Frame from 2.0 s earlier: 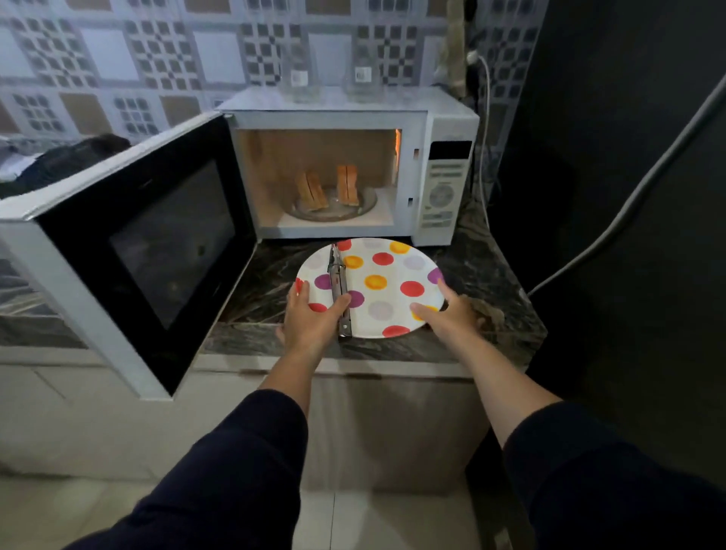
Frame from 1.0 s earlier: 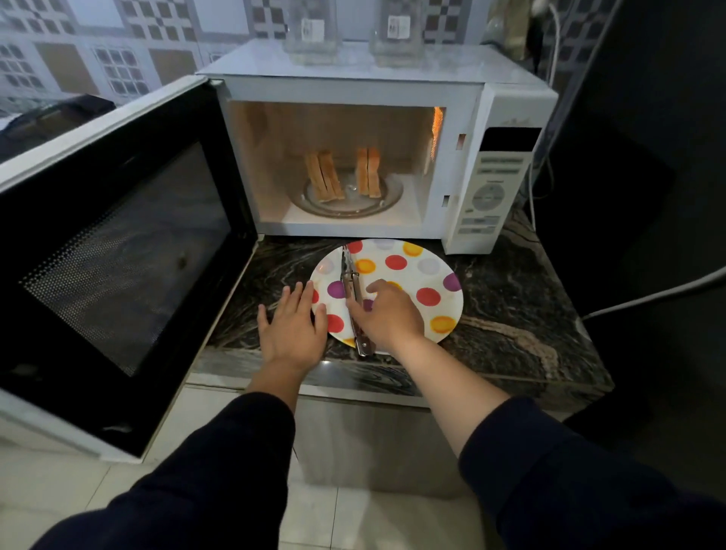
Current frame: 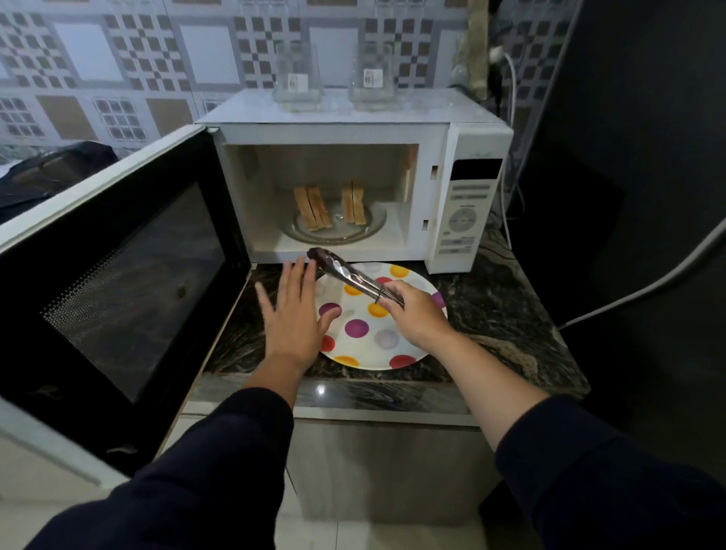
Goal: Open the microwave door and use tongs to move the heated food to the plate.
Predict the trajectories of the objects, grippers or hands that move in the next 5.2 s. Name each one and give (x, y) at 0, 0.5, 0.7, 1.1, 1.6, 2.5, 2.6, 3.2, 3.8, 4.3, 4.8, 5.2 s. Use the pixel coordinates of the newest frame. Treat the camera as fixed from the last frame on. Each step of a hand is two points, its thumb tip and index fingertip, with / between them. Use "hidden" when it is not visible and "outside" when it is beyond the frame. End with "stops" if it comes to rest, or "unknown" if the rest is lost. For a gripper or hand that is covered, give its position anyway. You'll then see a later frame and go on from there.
metal tongs: (357, 279) (366, 299) (365, 296) (369, 290) (360, 294) (319, 225) (313, 225) (346, 226) (368, 326) (374, 273) (359, 216) (360, 216)
triangular sandwich half: (312, 209) (312, 209) (312, 209) (312, 209) (312, 209) (312, 209) (312, 209) (332, 208) (353, 303) stops
left hand: (337, 301)/(306, 257) (358, 302)/(366, 282) (354, 299)/(361, 278) (354, 293)/(362, 271) (343, 298)/(356, 278) (312, 315)/(287, 286) stops
right hand: (380, 297)/(378, 291) (370, 310)/(376, 291) (380, 298)/(386, 286) (391, 301)/(394, 277) (370, 304)/(370, 292) (312, 230)/(323, 235) (311, 230)/(318, 235) (338, 228)/(350, 247) (374, 342)/(386, 331) (372, 298)/(385, 298) (350, 221)/(362, 230) (356, 222)/(364, 228)

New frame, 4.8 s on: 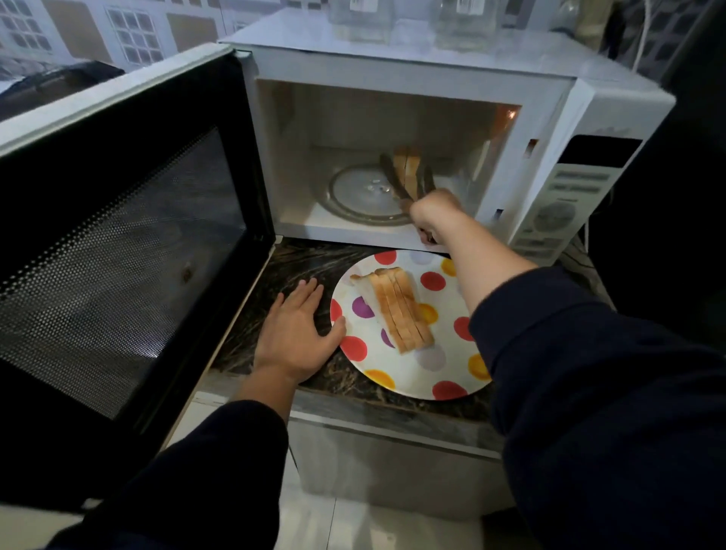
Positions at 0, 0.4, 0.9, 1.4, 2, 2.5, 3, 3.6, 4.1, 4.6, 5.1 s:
metal tongs: (412, 193) (411, 192) (475, 266) (464, 325) (535, 326) (402, 289) (395, 297) (377, 325) (365, 329) (365, 329) (350, 334)
triangular sandwich half: (407, 171) (411, 166) (463, 230) (451, 296) (474, 358) (474, 358) (474, 358) (474, 358) (474, 358) (474, 358) (461, 352)
left hand: (343, 312)/(318, 275) (343, 310)/(318, 274) (340, 309)/(318, 278) (339, 308)/(318, 280) (342, 307)/(314, 277) (405, 312)/(402, 252) (371, 318)/(371, 287) (363, 336)/(315, 286) (351, 336)/(339, 300) (348, 306)/(342, 283) (361, 322)/(344, 293)
right hand: (403, 199)/(415, 212) (408, 200)/(417, 209) (477, 293)/(482, 283) (470, 352)/(476, 328) (539, 374)/(551, 343) (431, 313)/(427, 305) (434, 335)/(444, 307) (399, 353)/(422, 349) (463, 317)/(467, 329) (482, 326)/(489, 301) (490, 354)/(516, 320)

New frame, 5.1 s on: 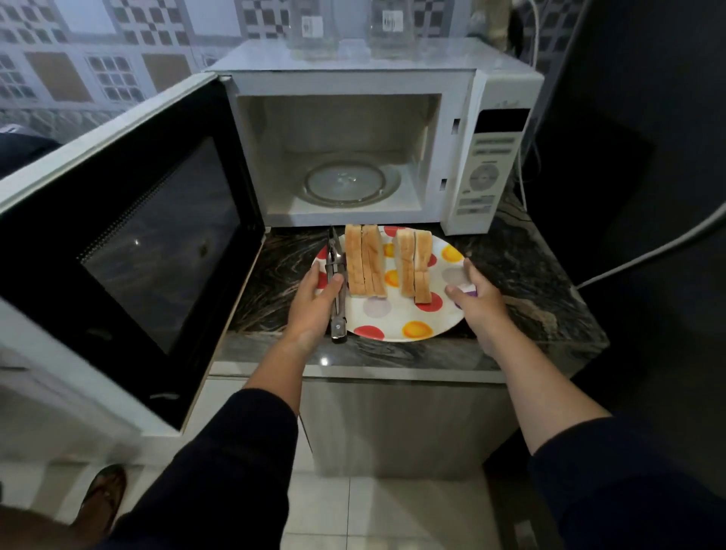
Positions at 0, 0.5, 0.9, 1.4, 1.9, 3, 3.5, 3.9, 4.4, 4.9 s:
polka-dot plate: (394, 282) (408, 435) outside outside outside (130, 262) (136, 264) (135, 257) stops
metal tongs: (337, 286) (321, 465) outside outside outside (37, 253) (48, 258) (5, 254) stops
triangular sandwich half: (364, 261) (360, 415) outside outside outside (90, 241) (100, 244) (93, 240) stops
triangular sandwich half: (414, 264) (457, 495) outside outside outside (120, 242) (140, 249) (144, 240) stops
left hand: (344, 271)/(328, 258) (327, 448)/(313, 407) outside outside outside (59, 250)/(60, 240) (66, 254)/(63, 240) (41, 254)/(48, 247) (44, 279)/(41, 201) (106, 270)/(50, 124)
right hand: (449, 288)/(467, 261) (482, 446)/(500, 386) outside outside outside (144, 259)/(189, 242) (171, 263)/(200, 242) (143, 291)/(174, 263) outside (57, 315)/outside

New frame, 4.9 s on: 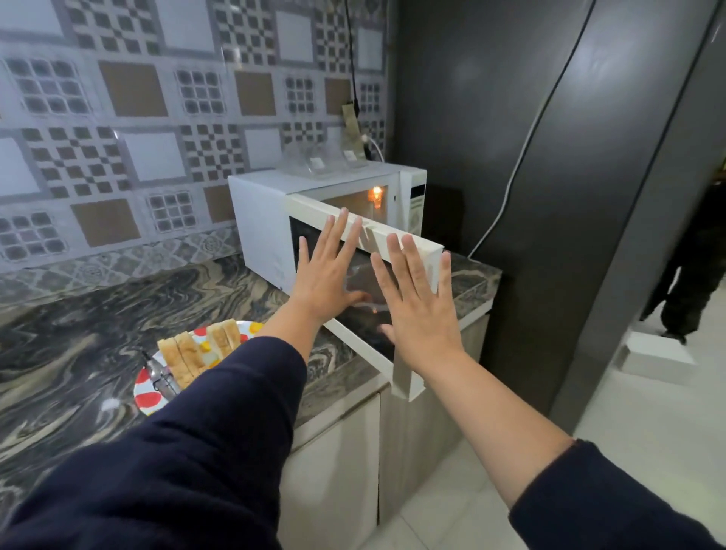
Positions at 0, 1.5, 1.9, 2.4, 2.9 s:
microwave door: (354, 289) (341, 245) (341, 241) (348, 236) (345, 236)
left hand: (370, 294)/(356, 217) (407, 224)/(395, 190) (415, 231)/(392, 194) (414, 228)/(390, 192) (409, 229)/(386, 193)
right hand: (380, 318)/(384, 246) (416, 223)/(415, 180) (411, 217)/(411, 175) (410, 214)/(406, 175) (407, 214)/(404, 175)

